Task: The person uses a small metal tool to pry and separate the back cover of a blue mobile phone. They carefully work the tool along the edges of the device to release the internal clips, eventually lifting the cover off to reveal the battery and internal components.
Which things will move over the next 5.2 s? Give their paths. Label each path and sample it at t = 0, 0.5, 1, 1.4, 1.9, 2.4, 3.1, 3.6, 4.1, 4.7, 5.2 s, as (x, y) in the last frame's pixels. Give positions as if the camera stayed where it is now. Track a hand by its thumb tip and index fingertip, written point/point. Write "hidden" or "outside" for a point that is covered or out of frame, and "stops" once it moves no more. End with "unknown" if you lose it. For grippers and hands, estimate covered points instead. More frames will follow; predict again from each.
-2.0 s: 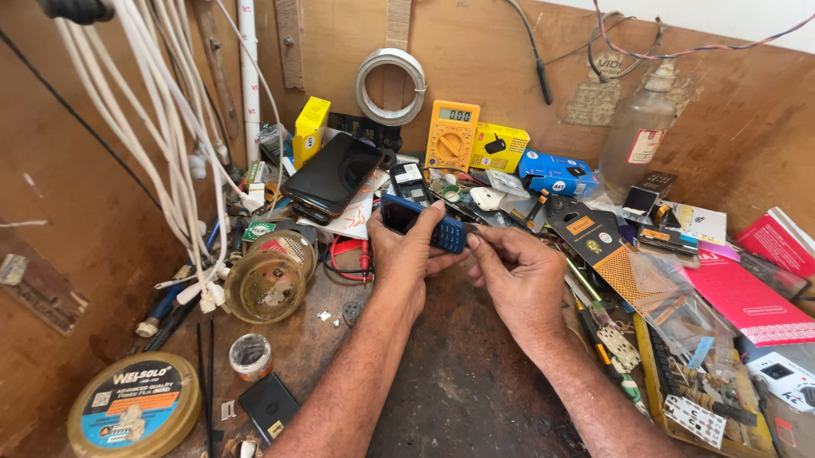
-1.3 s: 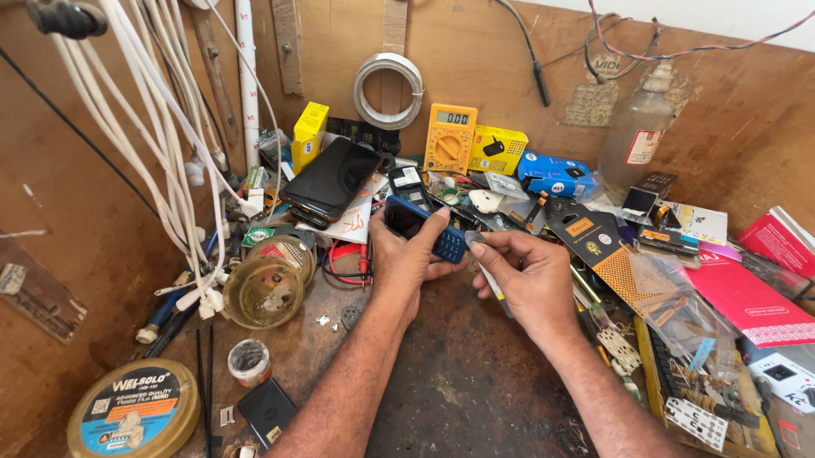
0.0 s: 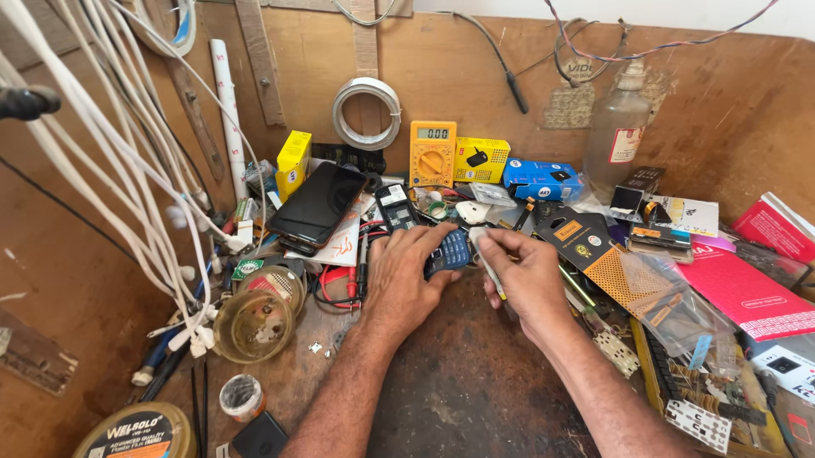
blue keypad mobile phone: (439, 253) (436, 250) (435, 252) (435, 255) (432, 255) (426, 240) (426, 248) (451, 249) (450, 252) (450, 259) (450, 260)
flat metal pry tool: (489, 266) (478, 259) (470, 252) (475, 252) (478, 267) (490, 237) (469, 251) (487, 235) (483, 235) (483, 241) (482, 245)
left hand: (457, 278)/(452, 226) (454, 276)/(452, 227) (452, 278)/(451, 229) (452, 280)/(451, 230) (452, 279)/(449, 229) (438, 217)/(416, 206) (445, 236)/(407, 205) (458, 273)/(451, 216) (461, 273)/(459, 220) (434, 274)/(459, 231) (438, 278)/(460, 231)
right hand: (481, 242)/(474, 236) (469, 244)/(466, 232) (465, 248)/(464, 233) (470, 247)/(469, 232) (470, 253)/(468, 240) (485, 239)/(488, 222) (473, 255)/(473, 239) (485, 241)/(488, 224) (483, 244)/(487, 224) (481, 245)/(485, 229) (484, 250)/(484, 235)

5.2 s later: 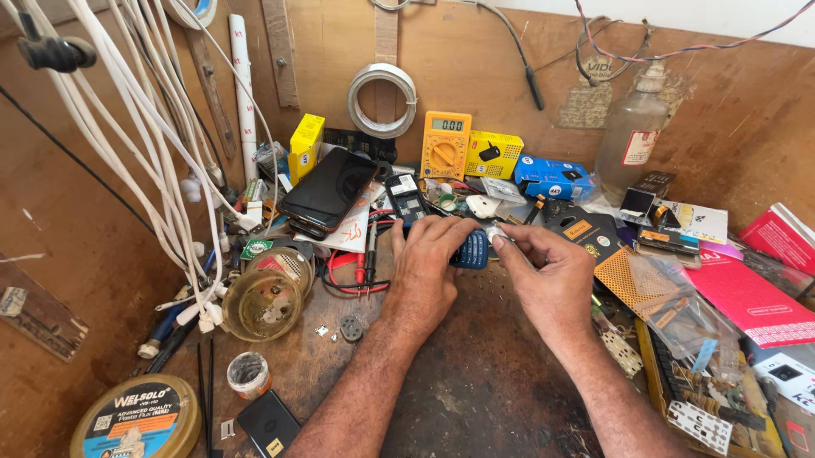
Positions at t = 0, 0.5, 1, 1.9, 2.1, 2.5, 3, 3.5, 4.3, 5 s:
blue keypad mobile phone: (463, 251) (465, 251) (463, 245) (462, 246) (460, 246) (461, 249) (459, 246) (457, 241) (456, 247) (437, 229)
flat metal pry tool: (498, 238) (505, 258) (501, 243) (500, 241) (498, 240) (494, 245) (496, 246) (495, 266) (497, 232) (469, 207)
left hand: (450, 269)/(476, 222) (447, 269)/(474, 221) (447, 267)/(471, 220) (449, 269)/(471, 219) (448, 269)/(470, 221) (448, 271)/(467, 223) (445, 269)/(463, 219) (442, 264)/(462, 216) (483, 245)/(439, 197) (470, 251)/(435, 185)
right hand: (499, 243)/(500, 228) (498, 243)/(494, 235) (494, 243)/(496, 229) (494, 247)/(494, 234) (492, 246)/(492, 234) (490, 247)/(490, 239) (488, 245)/(487, 236) (487, 246)/(485, 237) (496, 231)/(497, 221) (474, 212)/(474, 194)

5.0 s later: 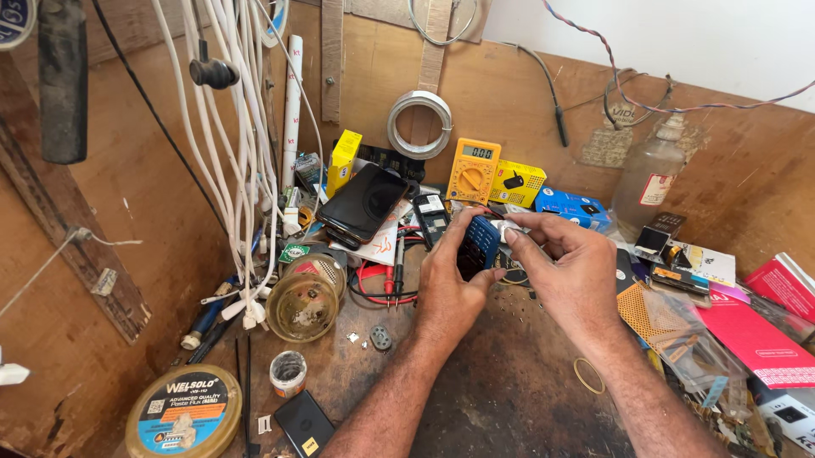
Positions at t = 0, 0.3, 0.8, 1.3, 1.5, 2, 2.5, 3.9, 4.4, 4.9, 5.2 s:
blue keypad mobile phone: (476, 249) (479, 249) (479, 246) (477, 243) (476, 243) (483, 268) (481, 266) (485, 273) (484, 281) stops
flat metal pry tool: (509, 232) (513, 231) (510, 226) (513, 233) (512, 233) (501, 232) (498, 233) (495, 246) (499, 251) (495, 260) (503, 271)
left hand: (505, 273)/(479, 208) (505, 273)/(479, 209) (502, 268)/(480, 210) (503, 265)/(467, 201) (503, 266)/(465, 199) (508, 261)/(473, 219) (502, 262)/(472, 227) (497, 269)/(474, 227) (483, 240)/(473, 237) (474, 241)/(464, 239) (472, 241)/(465, 240)
right hand: (514, 236)/(514, 220) (511, 237)/(512, 219) (503, 228)/(502, 215) (500, 228)/(503, 210) (501, 227)/(503, 211) (498, 235)/(501, 226) (494, 238)/(496, 228) (496, 247)/(495, 246) (493, 254)/(498, 249) (497, 266)/(500, 257) (503, 282)/(505, 265)

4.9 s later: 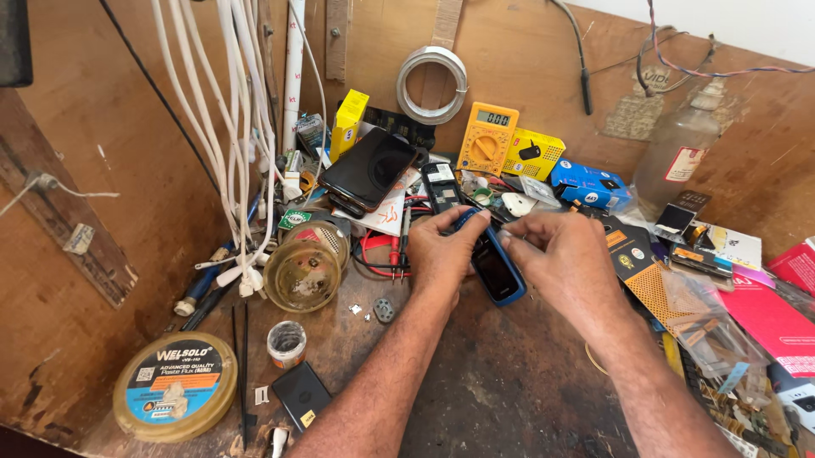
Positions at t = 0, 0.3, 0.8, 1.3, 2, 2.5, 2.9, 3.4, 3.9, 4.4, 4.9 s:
flat metal pry tool: (507, 235) (515, 247) (511, 248) (512, 247) (512, 244) (514, 246) (526, 260) (509, 258) (523, 263) (505, 243) (526, 266)
right hand: (509, 241)/(512, 232) (515, 259)/(517, 241) (507, 255)/(510, 240) (501, 247)/(505, 235) (507, 248)/(507, 234) (508, 251)/(511, 237) (512, 265)/(514, 247) (509, 263)/(507, 260) (510, 264)/(516, 251) (495, 243)/(496, 228) (511, 265)/(515, 251)

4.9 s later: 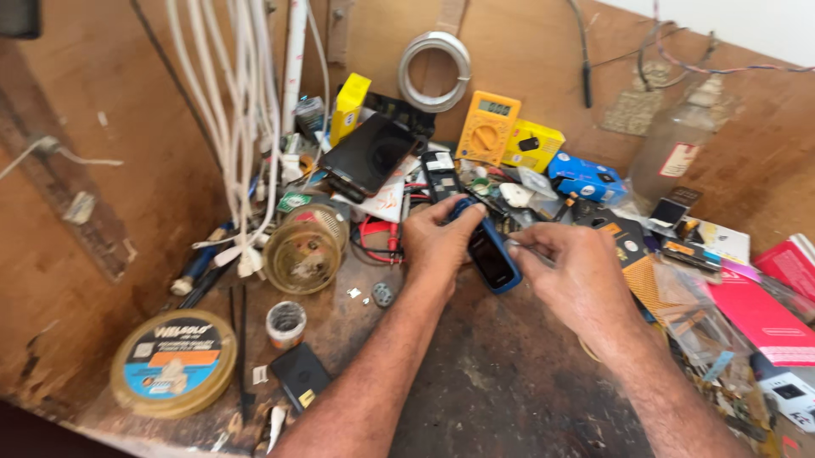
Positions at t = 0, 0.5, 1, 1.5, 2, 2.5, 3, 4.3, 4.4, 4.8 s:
blue keypad mobile phone: (488, 248) (487, 248) (488, 248) (484, 247) (485, 246) (483, 243) (472, 218) stops
flat metal pry tool: (530, 253) (515, 247) (522, 258) (538, 263) (523, 255) (533, 256) (525, 247) (526, 259) (525, 254) (511, 240)
left hand: (481, 205)/(468, 197) (480, 206)/(472, 197) (480, 207)/(474, 197) (478, 206)/(469, 196) (477, 208)/(468, 196) (480, 210)/(464, 194) (476, 188)/(462, 185) stops

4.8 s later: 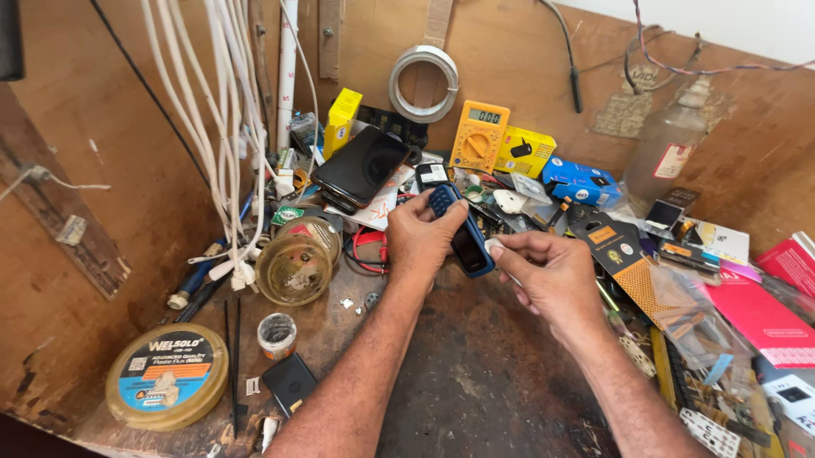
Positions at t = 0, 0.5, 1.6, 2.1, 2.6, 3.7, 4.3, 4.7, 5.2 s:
blue keypad mobile phone: (462, 232) (462, 233) (465, 233) (464, 233) (464, 233) (514, 239) (513, 241) (501, 225) (482, 229)
flat metal pry tool: (497, 249) (509, 266) (517, 252) (506, 254) (493, 242) (555, 281) (555, 281) (555, 281) hidden
left hand: (462, 205)/(457, 200) (463, 204)/(459, 207) (468, 208)/(459, 204) (467, 210)/(457, 207) (468, 209)/(459, 198) (514, 264)/(528, 202) (507, 260)/(531, 208) (482, 211)/(453, 213) (497, 243)/(443, 197)
right hand: (493, 252)/(492, 246) (494, 257)/(496, 240) (499, 248)/(500, 232) (490, 246)/(493, 232) (492, 246)/(490, 243) (540, 227)/(522, 217) (539, 237)/(536, 213) (541, 239)/(553, 216) (505, 267)/(508, 235)

